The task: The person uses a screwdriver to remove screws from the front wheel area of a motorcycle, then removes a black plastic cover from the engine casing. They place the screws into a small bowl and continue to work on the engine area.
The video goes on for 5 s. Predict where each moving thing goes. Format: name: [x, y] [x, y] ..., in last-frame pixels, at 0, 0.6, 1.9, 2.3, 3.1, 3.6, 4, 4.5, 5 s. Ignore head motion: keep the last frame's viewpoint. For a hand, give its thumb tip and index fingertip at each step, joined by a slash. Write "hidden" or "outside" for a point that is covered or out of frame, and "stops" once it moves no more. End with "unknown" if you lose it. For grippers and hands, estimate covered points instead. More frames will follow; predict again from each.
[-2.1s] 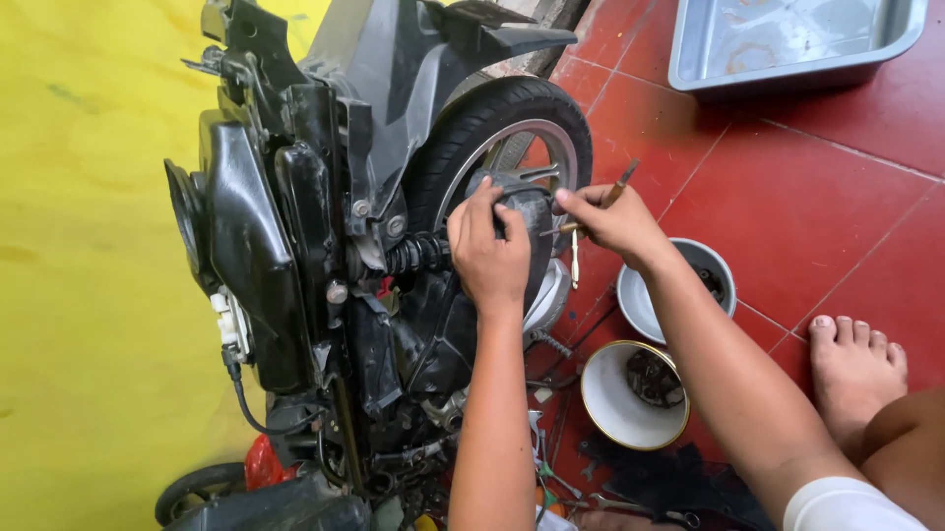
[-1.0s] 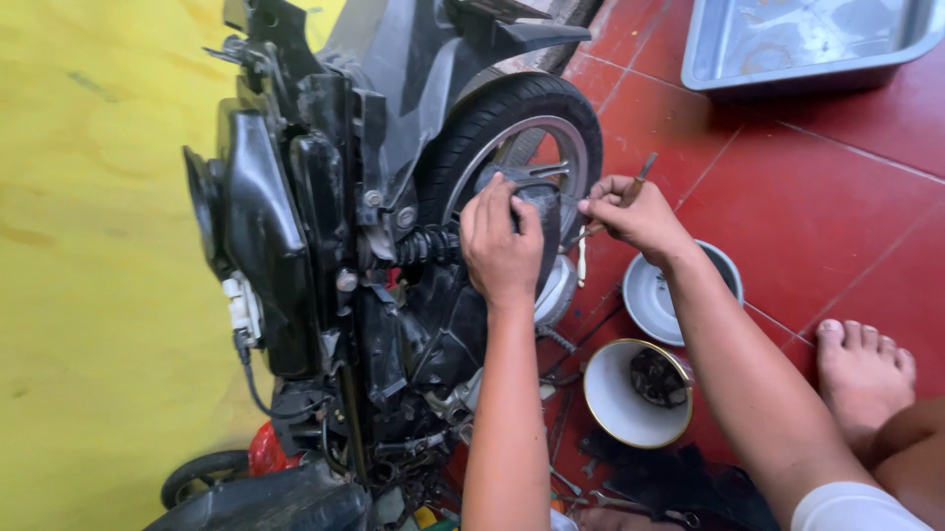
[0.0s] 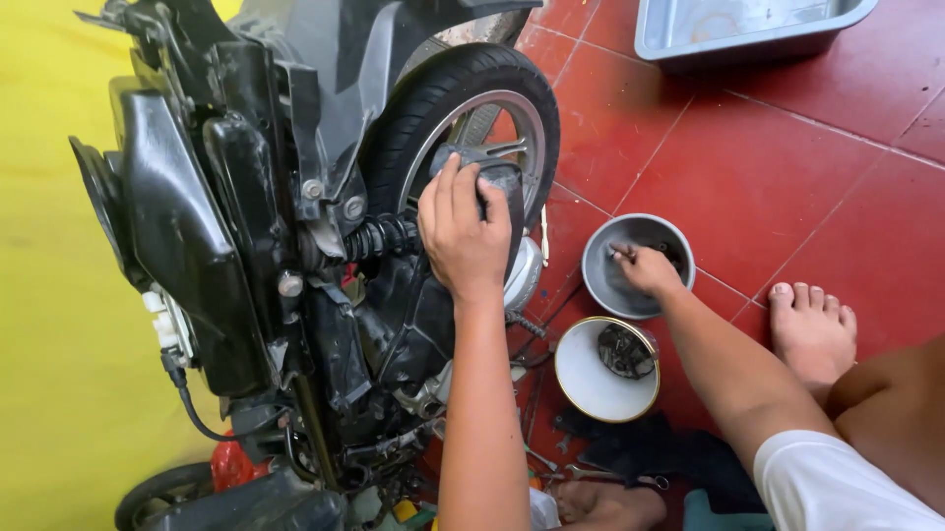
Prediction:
brown three-way screwdriver: [632, 258] [601, 229] [601, 195] [532, 208] [466, 440] [486, 423] [423, 226] stops
left hand: [476, 180]/[474, 168] [487, 176]/[473, 164] [502, 171]/[484, 159] [464, 254]/[437, 218] [412, 509]/[392, 502] [402, 460]/[391, 421] [444, 401]/[431, 367] [457, 391]/[446, 356] [466, 388]/[454, 355]
right hand: [614, 253]/[619, 260] [609, 192]/[579, 204] [577, 183]/[584, 171] [515, 223]/[507, 188] [480, 450]/[450, 417] [466, 434]/[456, 411] [391, 228]/[391, 202] [395, 223]/[393, 199] [390, 228]/[395, 203]

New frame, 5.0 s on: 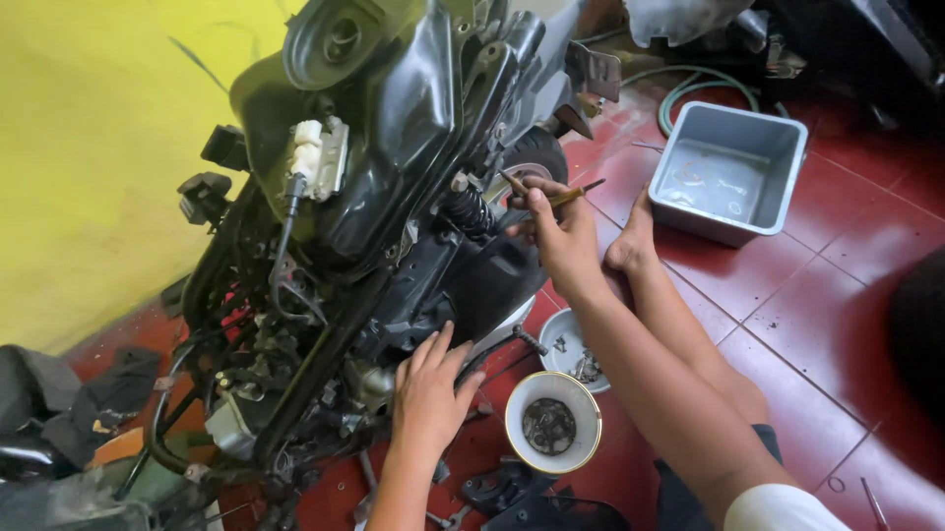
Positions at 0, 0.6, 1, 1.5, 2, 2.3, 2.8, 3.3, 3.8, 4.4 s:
left hand: [480, 375]/[470, 344] [485, 382]/[474, 354] [485, 397]/[477, 369] [485, 399]/[477, 373] [486, 401]/[478, 377] [487, 402]/[481, 376] [488, 404]/[480, 378] [491, 408]/[482, 387] [494, 411]/[483, 382] [495, 411]/[482, 379]
right hand: [534, 190]/[527, 181] [514, 183]/[505, 171] [518, 161]/[513, 176] [518, 164]/[521, 171] [518, 163]/[504, 174] [535, 148]/[516, 184] [537, 149]/[533, 197] [523, 151]/[532, 198] [518, 150]/[530, 194] [517, 158]/[529, 210]

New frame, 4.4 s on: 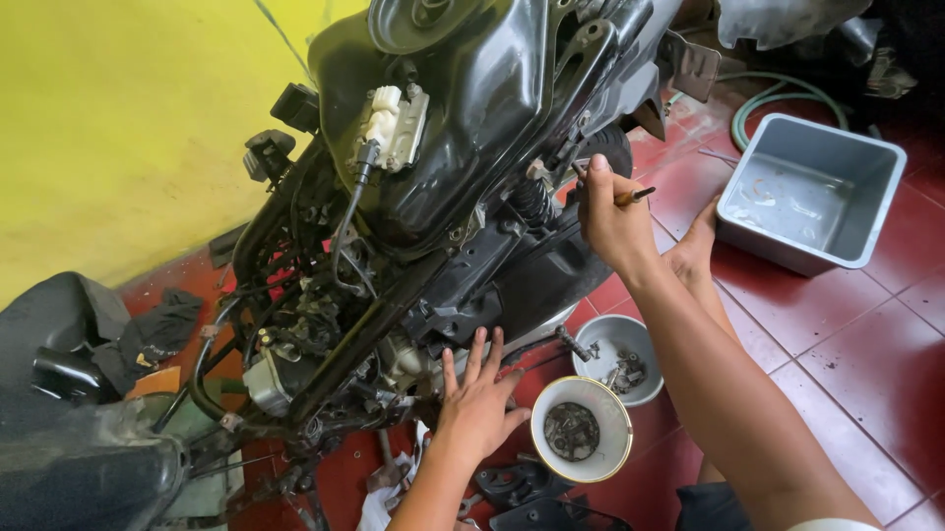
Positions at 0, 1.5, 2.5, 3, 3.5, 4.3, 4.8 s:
brown three-way screwdriver: [611, 199] [626, 197] [636, 195] [612, 199] [635, 196] [664, 361] [636, 374]
left hand: [529, 415]/[519, 379] [530, 412]/[523, 380] [529, 412]/[521, 379] [528, 415]/[519, 385] [528, 415]/[521, 380] [543, 403]/[540, 369] [553, 393]/[535, 360]
right hand: [599, 156]/[602, 213] [616, 156]/[605, 205] [630, 151]/[617, 197] [600, 158]/[599, 206] [626, 151]/[612, 199] [670, 333]/[655, 366] [635, 347]/[612, 364]

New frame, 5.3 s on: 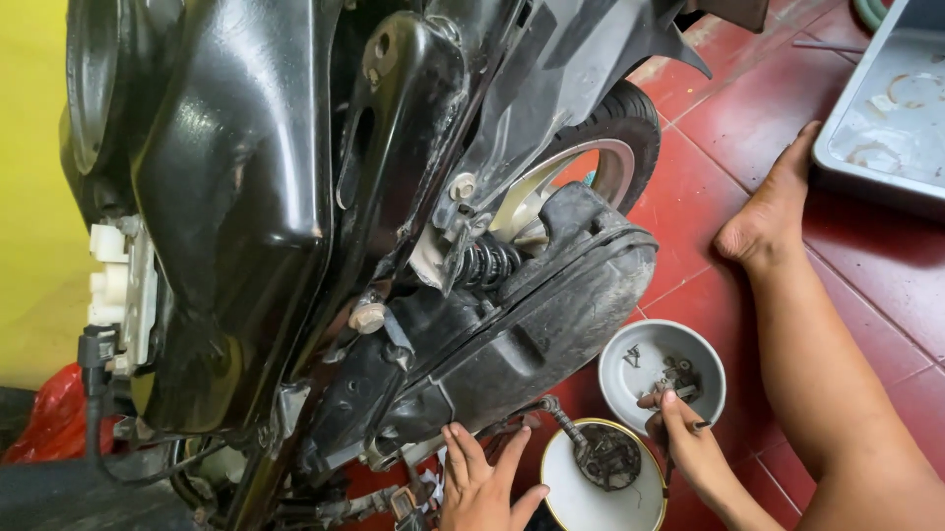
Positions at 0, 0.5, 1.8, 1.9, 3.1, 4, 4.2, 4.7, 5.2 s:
brown three-way screwdriver: [675, 425] [670, 429] [649, 415] [651, 420] [651, 414] [679, 410] [675, 408] [700, 405] [660, 427]
left hand: [547, 487]/[524, 430] [545, 493]/[523, 434] [527, 524]/[520, 462] outside/[515, 470] outside/[519, 491] outside/[520, 489] stops
right hand: [670, 393]/[640, 412] [661, 396]/[635, 419] [643, 388]/[620, 404] [651, 388]/[622, 401] [643, 393]/[631, 391] [661, 407]/[665, 401] [654, 395]/[671, 433] [675, 387]/[678, 410] [647, 410]/[647, 421]

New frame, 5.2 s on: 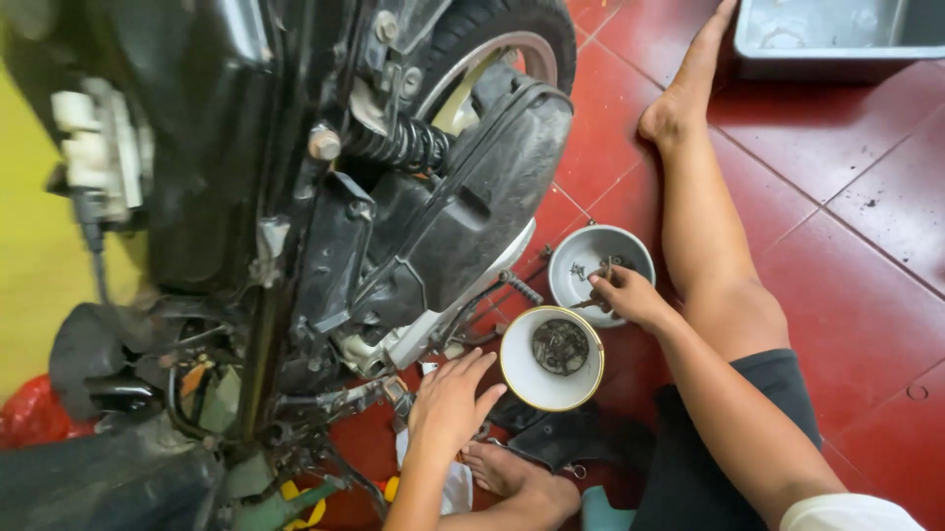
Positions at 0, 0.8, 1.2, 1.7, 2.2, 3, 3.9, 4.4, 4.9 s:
brown three-way screwdriver: [605, 289] [539, 463] [539, 359] [562, 331] [568, 334] [557, 264] [543, 234] stops
left hand: [502, 385]/[492, 352] [465, 424]/[467, 397] [470, 430]/[474, 399] [510, 374]/[517, 349] [530, 341]/[538, 331] [488, 315]/[482, 292] [531, 203]/[487, 99] [525, 203]/[488, 102] [526, 200]/[486, 107]
right hand: [593, 277]/[594, 288] [521, 470]/[536, 448] [537, 349]/[534, 349] [560, 328]/[559, 322] [562, 334]/[580, 324] [556, 251]/[543, 255] [534, 225]/[521, 215] [536, 226]/[520, 217] [539, 231]/[528, 212]

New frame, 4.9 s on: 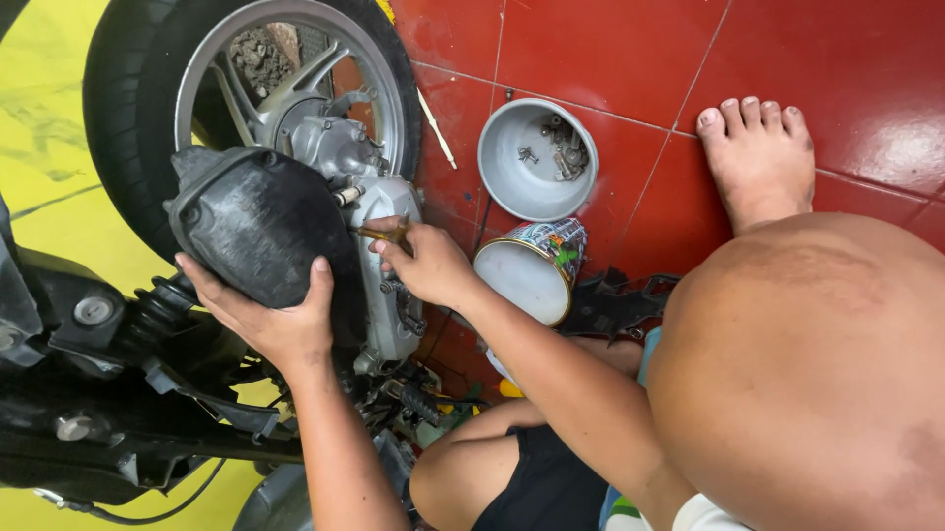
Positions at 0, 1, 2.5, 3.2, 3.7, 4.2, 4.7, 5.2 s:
brown three-way screwdriver: [394, 236] [386, 236] [389, 249] [388, 243] [399, 231] [383, 227] [379, 248] [395, 226]
right hand: [383, 246]/[368, 228] [375, 244]/[366, 231] [373, 254]/[366, 236] [373, 246]/[359, 223] [365, 242]/[360, 223] [352, 199]/[363, 255] [342, 225]/[382, 271] [370, 207]/[381, 252]

